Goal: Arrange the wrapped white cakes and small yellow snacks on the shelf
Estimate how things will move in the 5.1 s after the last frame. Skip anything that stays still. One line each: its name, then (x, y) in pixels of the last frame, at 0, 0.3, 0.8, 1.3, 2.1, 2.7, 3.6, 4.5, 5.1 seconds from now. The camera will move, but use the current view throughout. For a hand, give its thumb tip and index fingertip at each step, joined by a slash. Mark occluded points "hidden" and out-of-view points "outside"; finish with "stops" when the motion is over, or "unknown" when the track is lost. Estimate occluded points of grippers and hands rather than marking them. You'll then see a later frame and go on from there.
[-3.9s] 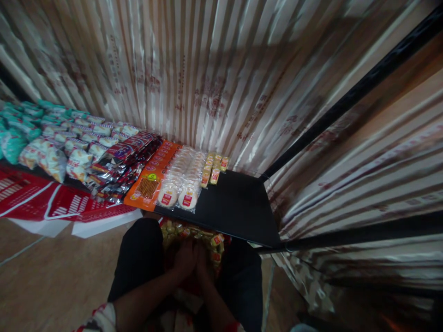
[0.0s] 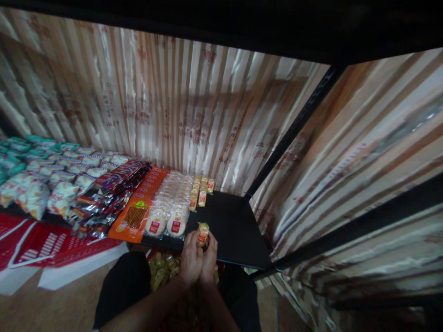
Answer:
small yellow wrapped snack: (203, 234) (204, 232) (205, 224) (205, 214) (203, 203) stops
left hand: (198, 243)/(202, 232) (199, 239)/(203, 231) (199, 233)/(202, 224) (209, 223)/(212, 217) (202, 216)/(203, 210) (202, 216)/(202, 211) (202, 215)/(203, 210) (201, 214)/(201, 208) (204, 225)/(205, 216)
right hand: (202, 241)/(207, 231) (202, 240)/(207, 229) (204, 232)/(207, 222) (204, 221)/(208, 211) (203, 211)/(206, 204) (203, 211)/(205, 204) (206, 208)/(207, 204) (204, 204)/(206, 200) (207, 214)/(209, 209)

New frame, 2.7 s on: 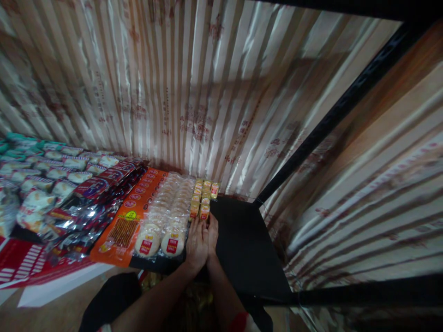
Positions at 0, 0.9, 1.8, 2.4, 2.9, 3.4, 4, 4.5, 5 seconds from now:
left hand: (203, 230)/(204, 222) (204, 230)/(205, 221) (202, 229)/(203, 219) (206, 243)/(207, 230) (197, 290)/(203, 271) (161, 310)/(164, 288) (164, 278)/(161, 269) (175, 285)/(174, 279) (176, 290)/(179, 282)
right hand: (206, 223)/(207, 213) (209, 220)/(210, 213) (206, 215)/(209, 208) (209, 228)/(212, 219) (203, 268)/(199, 256) (193, 306)/(189, 292) (203, 285)/(205, 284) (201, 284)/(204, 285) (190, 286)/(194, 280)

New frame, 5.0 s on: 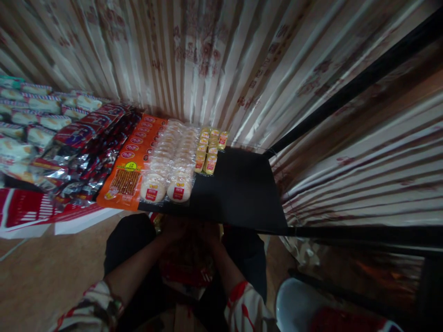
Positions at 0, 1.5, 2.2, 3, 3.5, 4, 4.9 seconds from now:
small yellow wrapped snack: hidden (201, 241) (201, 242) (201, 245) (204, 246) (211, 238) (216, 212)
left hand: (185, 225)/(187, 220) (191, 256)/(195, 243) (199, 248)/(200, 241) (192, 239)/(199, 232) (198, 238)/(208, 232) (206, 232)/(205, 215) (205, 226)/(213, 214)
right hand: (197, 222)/(200, 218) (201, 247)/(198, 228) (206, 237)/(206, 220) (211, 248)/(208, 241) (206, 254)/(201, 241) (216, 248)/(211, 233) (218, 220)/(218, 211)

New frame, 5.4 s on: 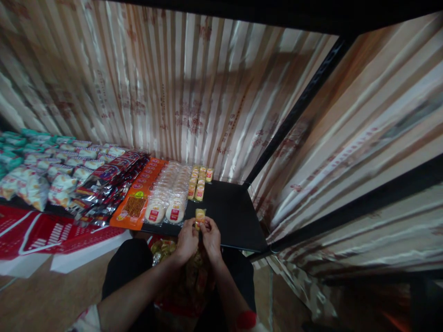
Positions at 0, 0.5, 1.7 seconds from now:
small yellow wrapped snack: (200, 219) (197, 207) (191, 196)
left hand: (194, 229)/(197, 220) (197, 222)/(196, 213) (203, 210)/(198, 201)
right hand: (202, 223)/(202, 219) (198, 213)/(199, 209) (186, 215)/(185, 203)

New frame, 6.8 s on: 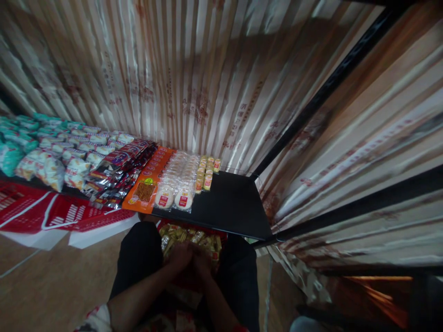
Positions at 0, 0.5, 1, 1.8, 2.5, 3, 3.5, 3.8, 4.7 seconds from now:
small yellow wrapped snack: hidden (194, 244) (199, 231) (205, 219) (210, 205) (211, 195) (210, 190) stops
left hand: (189, 247)/(192, 248) (194, 235)/(197, 239) (199, 225)/(199, 230) (205, 210)/(206, 217) (205, 206)/(208, 204) (206, 205)/(208, 199) (206, 200)/(207, 193) (205, 198)/(207, 192) (209, 200)/(209, 195)

